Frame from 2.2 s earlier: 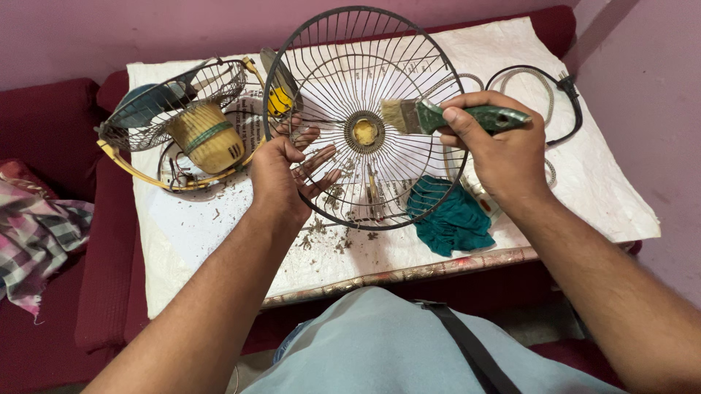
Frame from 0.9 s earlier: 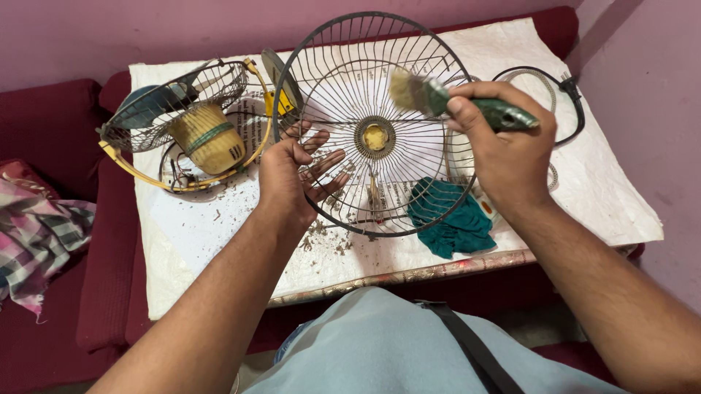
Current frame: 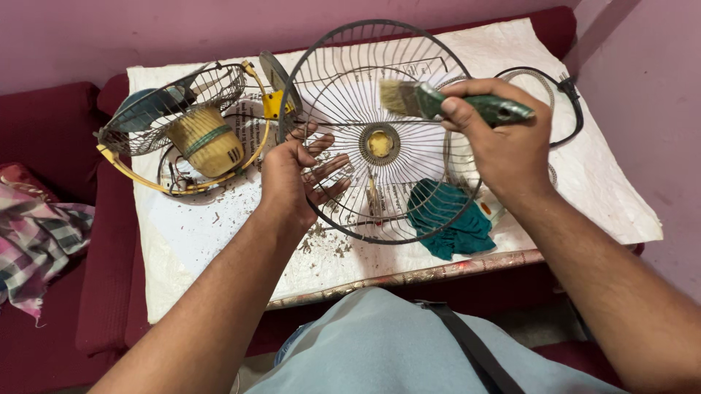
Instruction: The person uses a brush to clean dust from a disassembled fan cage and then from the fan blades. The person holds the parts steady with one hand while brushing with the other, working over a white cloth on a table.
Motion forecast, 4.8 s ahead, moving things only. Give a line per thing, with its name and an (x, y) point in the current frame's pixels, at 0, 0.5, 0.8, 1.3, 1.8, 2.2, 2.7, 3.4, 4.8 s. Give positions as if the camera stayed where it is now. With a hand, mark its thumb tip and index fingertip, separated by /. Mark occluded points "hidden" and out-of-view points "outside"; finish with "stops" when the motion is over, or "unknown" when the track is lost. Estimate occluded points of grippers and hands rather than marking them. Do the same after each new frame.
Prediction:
round wire fan grille: (379, 136) (386, 145) (388, 148) (393, 150) (398, 149) (399, 152) (396, 144) (393, 134) (374, 107)
green-handled paintbrush: (451, 105) (442, 108) (452, 95) (443, 98) (430, 110) (437, 115) (432, 126) (454, 109) (426, 132)
left hand: (309, 158)/(316, 125) (316, 161)/(325, 131) (316, 163)/(328, 134) (321, 162)/(334, 134) (325, 164)/(337, 135) (325, 165)/(338, 135) (322, 160)/(334, 133) (324, 156)/(330, 124) (306, 139)/(308, 100)
right hand: (449, 105)/(446, 96) (437, 111)/(434, 103) (449, 94)/(447, 89) (433, 102)/(435, 94) (426, 108)/(423, 103) (433, 111)/(431, 110) (435, 109)/(431, 113) (461, 88)/(454, 82) (422, 117)/(421, 117)

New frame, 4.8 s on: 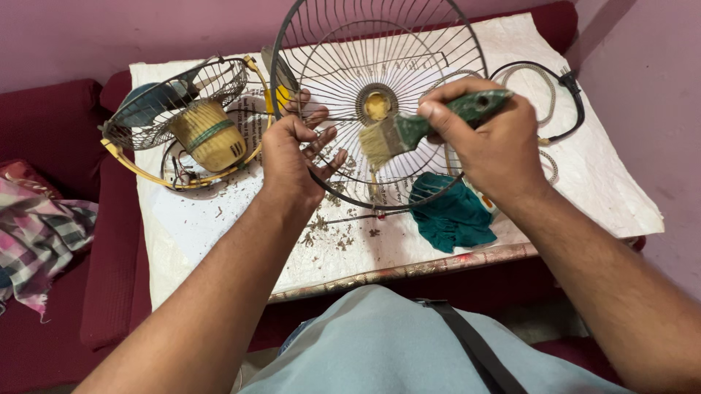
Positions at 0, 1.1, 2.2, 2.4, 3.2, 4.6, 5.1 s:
round wire fan grille: (378, 100) (375, 99) (373, 102) (377, 105) (387, 114) (407, 129) (409, 127)
green-handled paintbrush: (430, 124) (432, 121) (459, 99) (481, 98) (479, 73) (446, 62) (459, 53)
left hand: (309, 132)/(311, 93) (307, 129)/(310, 94) (306, 135)/(311, 100) (308, 138)/(307, 104) (317, 145)/(322, 111) (338, 149)/(343, 113) (336, 149)/(345, 113)
right hand: (427, 109)/(425, 109) (425, 133)/(421, 119) (471, 78)/(465, 79) (483, 74)/(482, 73) (473, 67)/(477, 59) (436, 52)/(437, 42) (449, 58)/(448, 50)

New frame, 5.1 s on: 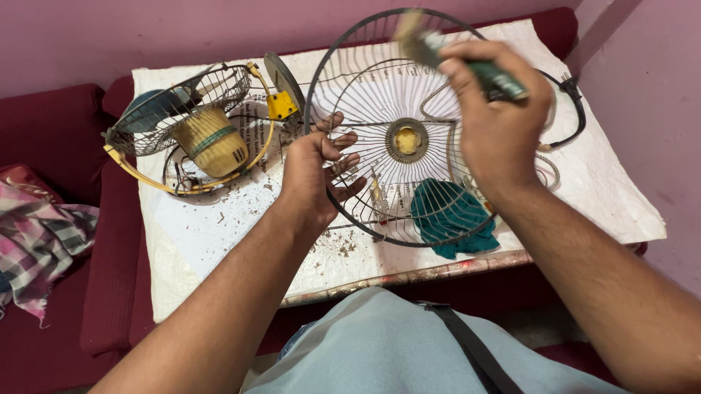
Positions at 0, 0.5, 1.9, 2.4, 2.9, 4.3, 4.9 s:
round wire fan grille: (407, 132) (407, 135) (382, 117) (381, 116) (383, 113) (392, 116) (381, 119)
green-handled paintbrush: (457, 60) (500, 50) (504, 79) (431, 129) (436, 122) (472, 95) (432, 124)
left hand: (336, 154)/(344, 119) (338, 154)/(343, 118) (305, 144)/(311, 107) (308, 139)/(311, 102) (310, 139)/(313, 102) (316, 141)/(319, 99) (312, 141)/(316, 110)
right hand: (446, 66)/(445, 57) (496, 38)/(500, 38) (509, 58)/(506, 59) (425, 139)/(419, 131) (431, 131)/(423, 125) (477, 87)/(483, 85) (424, 132)/(430, 120)

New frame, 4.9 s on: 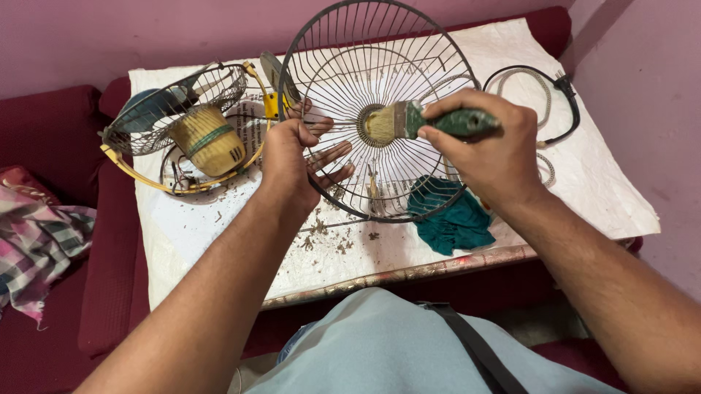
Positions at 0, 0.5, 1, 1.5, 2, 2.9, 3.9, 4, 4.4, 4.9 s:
round wire fan grille: (379, 117) (381, 124) (384, 113) (375, 113) (371, 109) (393, 116) (391, 124) (389, 128) (397, 114) (389, 121)
green-handled paintbrush: (429, 121) (428, 123) (442, 116) (441, 121) (455, 115) (407, 132) (486, 84) (490, 82) (422, 116) (454, 134)
left hand: (311, 139)/(314, 108) (317, 141)/(319, 103) (314, 138)/(318, 100) (303, 139)/(307, 98) (297, 139)/(302, 104) (314, 141)/(319, 102) (321, 149)/(323, 106) (319, 154)/(323, 110) (324, 142)/(319, 89) (332, 159)/(351, 86)
right hand: (422, 129)/(427, 118) (421, 133)/(424, 122) (437, 100)/(448, 113) (432, 123)/(442, 117) (442, 113)/(453, 110) (398, 136)/(407, 129) (477, 79)/(485, 80) (485, 78)/(489, 80) (424, 98)/(421, 94) (515, 18)/(489, 82)

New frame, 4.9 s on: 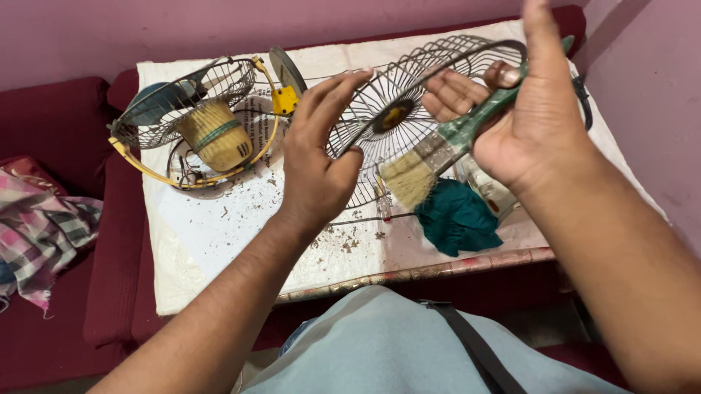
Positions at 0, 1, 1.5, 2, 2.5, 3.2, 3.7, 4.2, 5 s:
round wire fan grille: (400, 115) (371, 107) (343, 130) (345, 136) (345, 130) (363, 138) (372, 136) (358, 117) (329, 88)
green-handled paintbrush: (466, 129) (464, 176) (521, 83) (488, 106) (463, 107) (474, 70) (440, 83) (460, 88) (466, 120)
left hand: (341, 153)/(362, 79) (292, 126)/(290, 132) (275, 120)/(280, 149) (270, 127)/(274, 144) (270, 120)/(275, 137) (290, 122)/(292, 137) (301, 116)/(306, 134) (272, 112)/(290, 138) (247, 121)/(264, 126)
right hand: (533, 9)/(504, 76) (474, 122)/(468, 132) (592, 29)/(527, 76) (505, 63)/(498, 87) (485, 58)/(465, 91) (474, 54)/(476, 55) (460, 63)/(454, 70) (469, 61)/(464, 66) (484, 93)/(480, 97)

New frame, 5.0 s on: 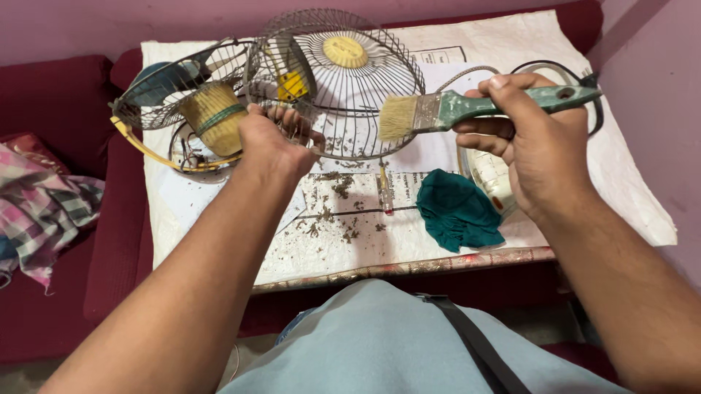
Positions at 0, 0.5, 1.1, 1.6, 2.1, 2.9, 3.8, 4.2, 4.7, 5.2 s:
round wire fan grille: (337, 77) (313, 91) (283, 146) (297, 153) (316, 147) (322, 147) (336, 153) (340, 160) (324, 150) (324, 131)
green-handled paintbrush: (482, 107) (460, 147) (466, 188) (435, 142) (399, 152) stops
left hand: (253, 106)/(271, 112) (224, 131)/(239, 138) (185, 183)/(197, 205) (204, 190)/(213, 211) (210, 178)/(216, 210) (208, 153)/(213, 194) (220, 152)/(220, 190) (227, 159)/(224, 193) (213, 162)/(215, 196) (227, 137)/(238, 159)
right hand: (498, 87)/(493, 91) (516, 95)/(492, 125) (461, 131)/(469, 137) (399, 143)/(399, 128) (386, 166)/(385, 164) (425, 80)/(412, 80) (426, 70)/(432, 104) (459, 67)/(432, 95) (428, 101)/(416, 90) (355, 180)/(355, 152)

